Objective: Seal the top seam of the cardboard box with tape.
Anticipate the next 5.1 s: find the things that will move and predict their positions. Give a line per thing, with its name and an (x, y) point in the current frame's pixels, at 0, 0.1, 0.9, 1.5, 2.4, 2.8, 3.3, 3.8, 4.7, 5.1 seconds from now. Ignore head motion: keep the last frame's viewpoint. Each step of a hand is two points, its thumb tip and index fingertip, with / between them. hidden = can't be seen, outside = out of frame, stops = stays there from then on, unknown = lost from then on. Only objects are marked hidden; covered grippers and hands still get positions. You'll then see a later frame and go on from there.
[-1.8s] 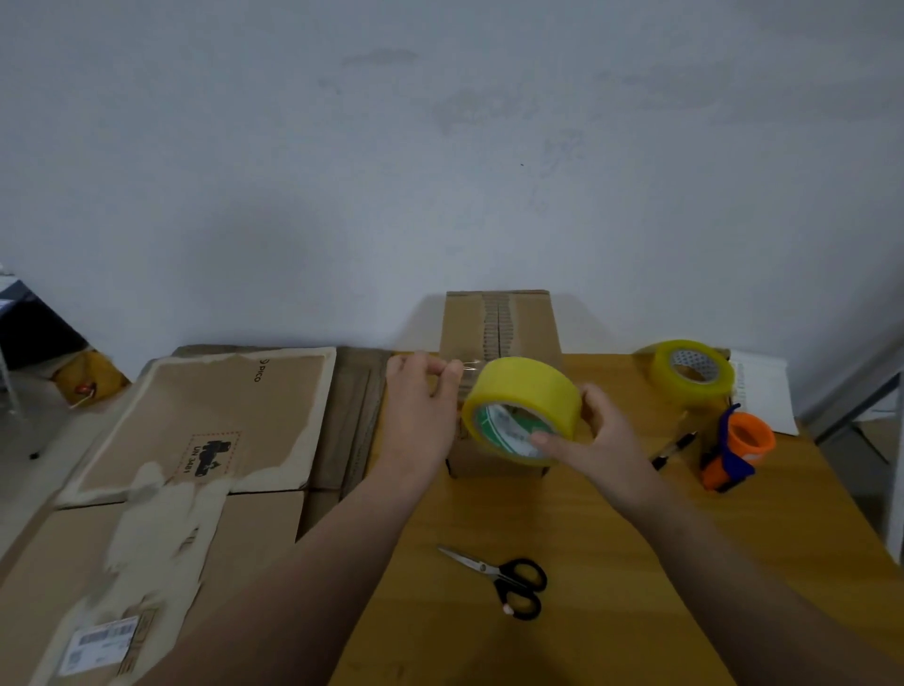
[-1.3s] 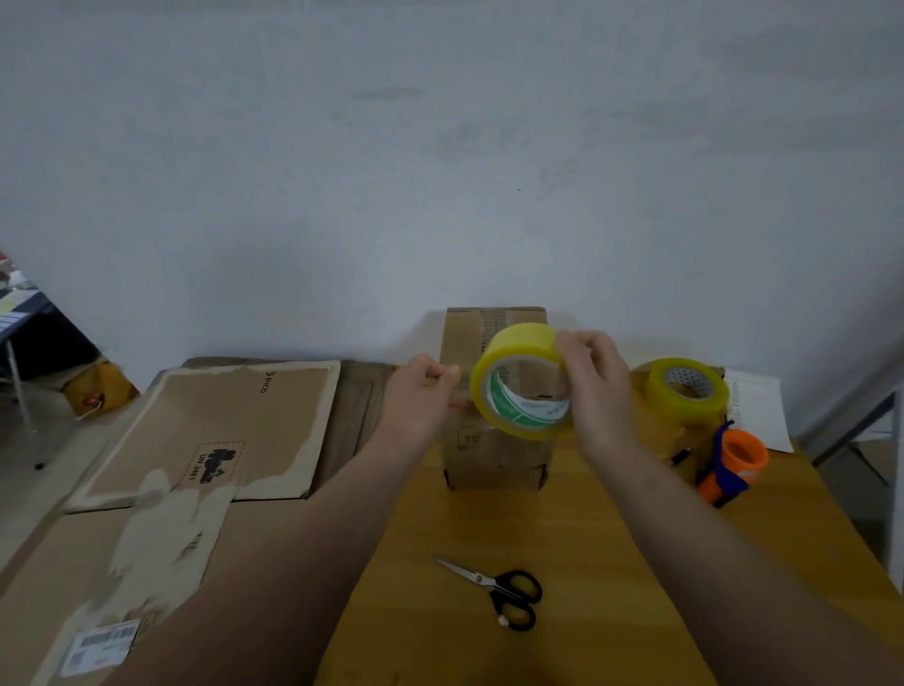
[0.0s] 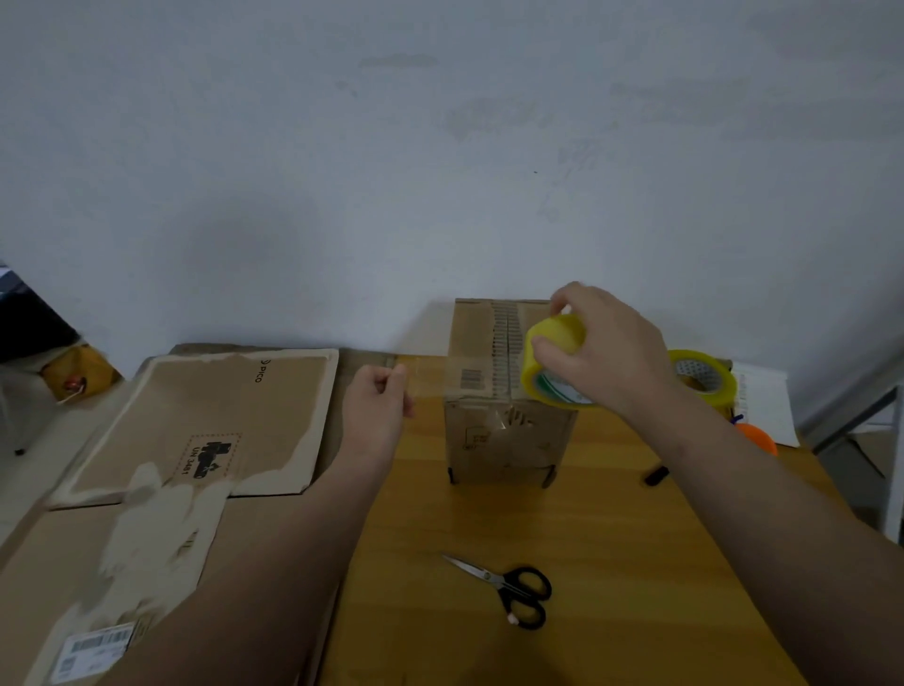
yellow tape roll with green-and-white core: (561, 362) (555, 369) (547, 380) (546, 378) (543, 372) (544, 367) (550, 363) (517, 364) (583, 379) (612, 363)
left hand: (399, 364)/(404, 384) (399, 371)/(404, 390) (407, 398)/(411, 410) (426, 412)/(432, 433) (433, 391)/(449, 394) (450, 404)/(469, 349) (452, 404)/(475, 382) (444, 409)/(447, 353) (502, 411)/(491, 348) (492, 406)/(491, 349)
right hand: (536, 332)/(545, 306) (522, 339)/(534, 321) (499, 355)/(520, 342) (502, 351)/(524, 340) (493, 356)/(512, 336) (496, 350)/(512, 333) (498, 335)/(515, 331) (494, 338)/(518, 349) (535, 341)/(586, 346) (540, 335)/(601, 342)

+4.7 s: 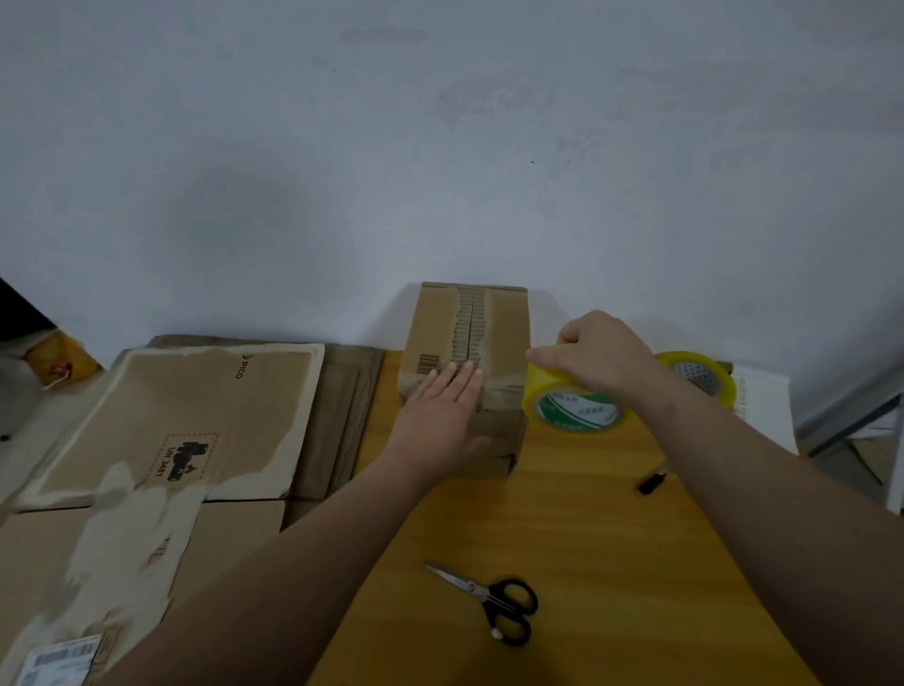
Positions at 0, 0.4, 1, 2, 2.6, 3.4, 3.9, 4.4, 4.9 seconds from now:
yellow tape roll with green-and-white core: (576, 393) (608, 377) (612, 426) (524, 493) (459, 473) (428, 446) (413, 478) (424, 454) (415, 469)
small brown cardboard box: (465, 378) (465, 378) (465, 378) (509, 370) (506, 369) (523, 374) (526, 383) stops
left hand: (489, 421)/(480, 354) (479, 416)/(480, 355) (528, 428)/(528, 366) (506, 417)/(498, 431) (457, 416)/(447, 420) (437, 413)/(426, 397) (426, 425)/(409, 415) (434, 409)/(428, 412) (433, 418)/(420, 417)
right hand: (526, 350)/(580, 357) (532, 344)/(597, 354) (526, 391)/(594, 395) (531, 429)/(519, 454) (487, 397)/(481, 377) (441, 379)/(440, 335) (439, 378)/(444, 335) (436, 393)/(451, 329) (433, 389)/(448, 332)

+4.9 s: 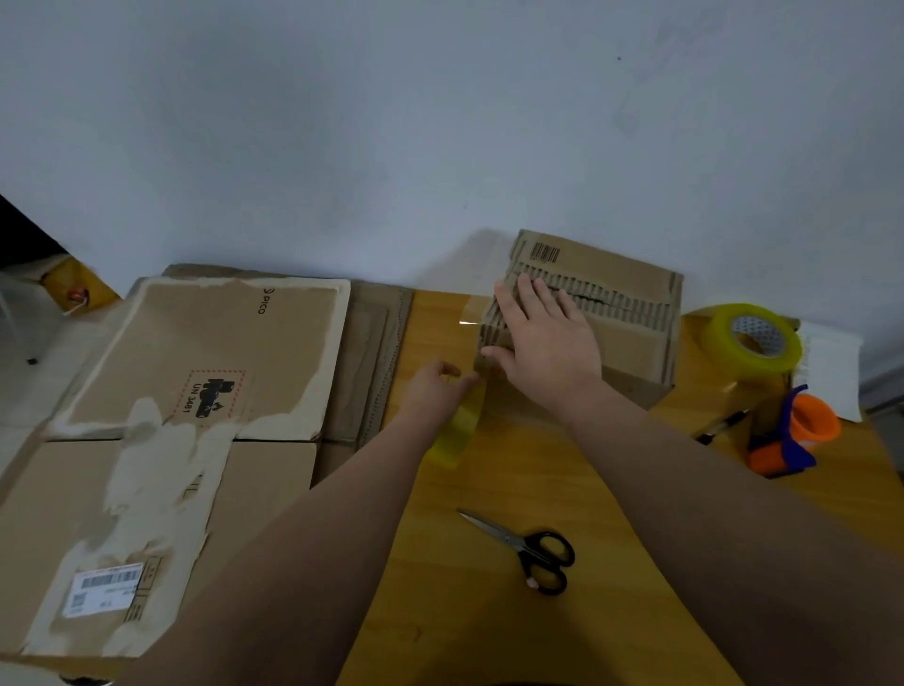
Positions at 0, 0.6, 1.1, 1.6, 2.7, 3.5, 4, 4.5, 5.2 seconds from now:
yellow tape roll with green-and-white core: (456, 420) (472, 436) (480, 446) (466, 453) (458, 448) (427, 504) (505, 534) (610, 542) (651, 505)
black-handled scissors: (525, 547) (525, 547) (523, 547) (555, 472) (529, 403) (527, 480) (525, 498) stops
left hand: (477, 368)/(461, 365) (474, 377)/(471, 377) (488, 407)/(477, 391) (466, 390)/(460, 384) (461, 384)/(462, 390) (427, 444)/(435, 448) (505, 484)/(507, 474) (603, 489)/(594, 481) (655, 502)/(655, 478)
right hand: (482, 336)/(500, 272) (491, 324)/(505, 272) (535, 546)/(537, 541) (562, 496)/(553, 473) (527, 422)/(517, 402) (519, 504)/(529, 464) (510, 486)/(511, 424) (613, 466)/(600, 463) (685, 490)/(688, 506)

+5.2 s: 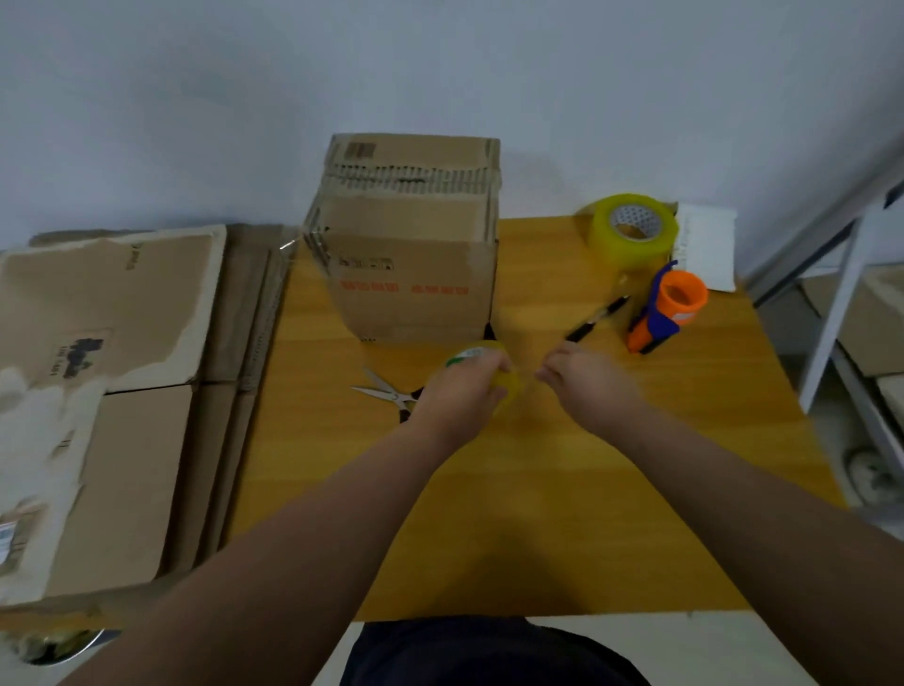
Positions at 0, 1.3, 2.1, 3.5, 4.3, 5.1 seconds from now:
yellow tape roll with green-and-white core: (483, 376) (501, 412) stops
small brown cardboard box: (407, 238) (401, 222) (360, 228) (384, 207) stops
left hand: (504, 380)/(506, 359) (386, 283)/(374, 215) (385, 276)/(404, 219) (414, 272)/(425, 203) (373, 294)/(377, 241) (391, 290)/(381, 228)
right hand: (535, 366)/(547, 383) (475, 236)/(458, 207) (437, 208)/(441, 187) (437, 248)/(418, 189) (457, 281)/(458, 199) (411, 271)/(429, 217)

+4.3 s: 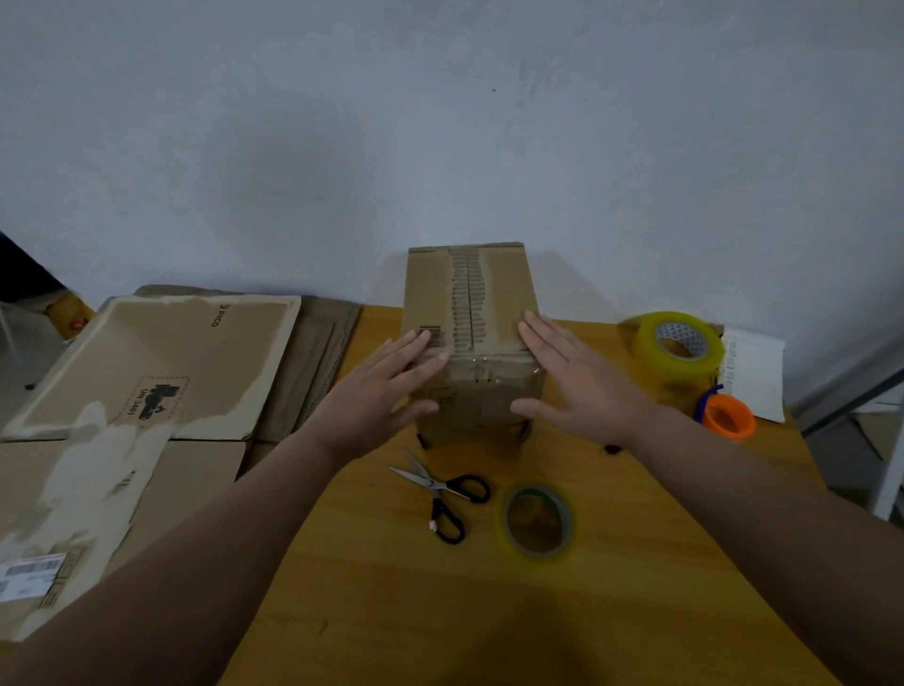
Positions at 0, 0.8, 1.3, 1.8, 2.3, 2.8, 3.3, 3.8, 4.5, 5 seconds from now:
yellow tape roll with green-and-white core: (535, 521) (535, 521) (535, 521) (535, 521) (535, 521) (535, 521) (535, 521) (537, 518) (482, 447) (498, 413)
small brown cardboard box: (472, 344) (472, 344) (472, 344) (471, 313) (455, 315) (450, 326) (455, 337) (463, 334) stops
left hand: (432, 393)/(442, 345) (446, 386)/(445, 329) (482, 356)/(453, 320) (415, 348)/(423, 305) (456, 382)/(462, 342) (417, 371)/(409, 314) (452, 352)/(461, 308) (487, 420)/(496, 387) (460, 448)/(445, 397) (485, 402)/(466, 365)
right hand: (511, 392)/(519, 317) (468, 373)/(488, 324) (510, 340)/(510, 305) (522, 308)/(515, 283) (495, 305)/(551, 317) (537, 298)/(540, 293) (520, 305)/(517, 289) (544, 525)/(578, 503) (503, 438)/(521, 394) (484, 410)/(504, 369)

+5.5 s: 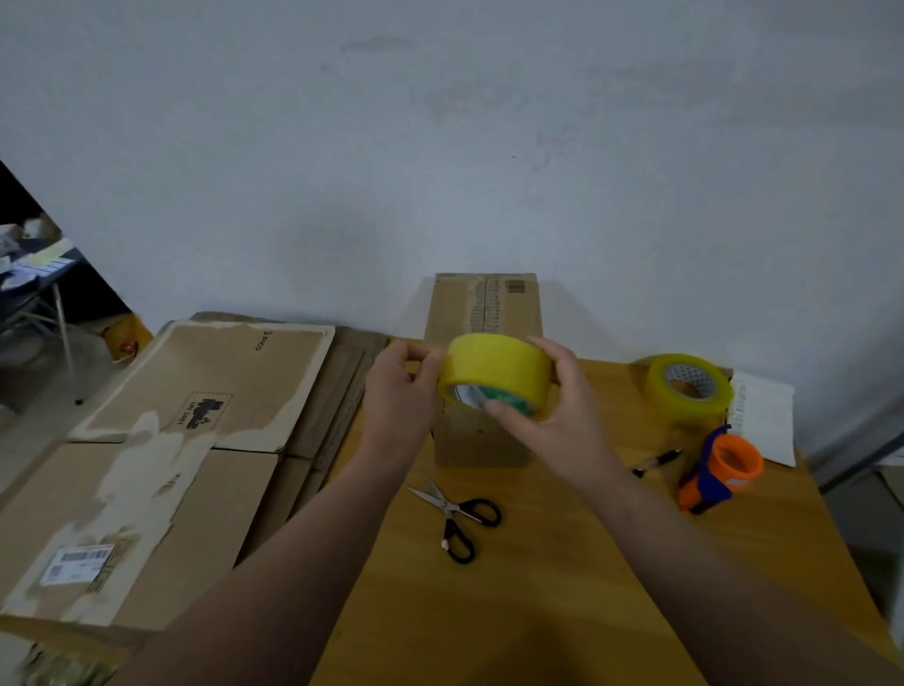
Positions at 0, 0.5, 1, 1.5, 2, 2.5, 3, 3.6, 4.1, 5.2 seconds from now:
yellow tape roll with green-and-white core: (496, 375) (511, 346) (511, 333) (501, 367) (509, 329) (517, 319) (503, 325) (501, 331) (496, 331) (487, 330)
left hand: (436, 346)/(440, 362) (449, 350)/(451, 363) (392, 334)/(401, 344) (390, 306)/(400, 314) (397, 329)/(401, 340) (395, 340)/(401, 348) (386, 346)/(391, 356) (393, 373)/(401, 383) (380, 358)/(391, 356) (422, 373)/(448, 349)
right hand: (482, 398)/(522, 334) (548, 322)/(545, 323) (481, 327)/(529, 275) (505, 331)/(532, 343) (485, 291)/(511, 286) (478, 305)/(498, 285) (459, 320)/(475, 303) (452, 327)/(462, 305) (449, 324)/(452, 311) (445, 294)/(472, 314)

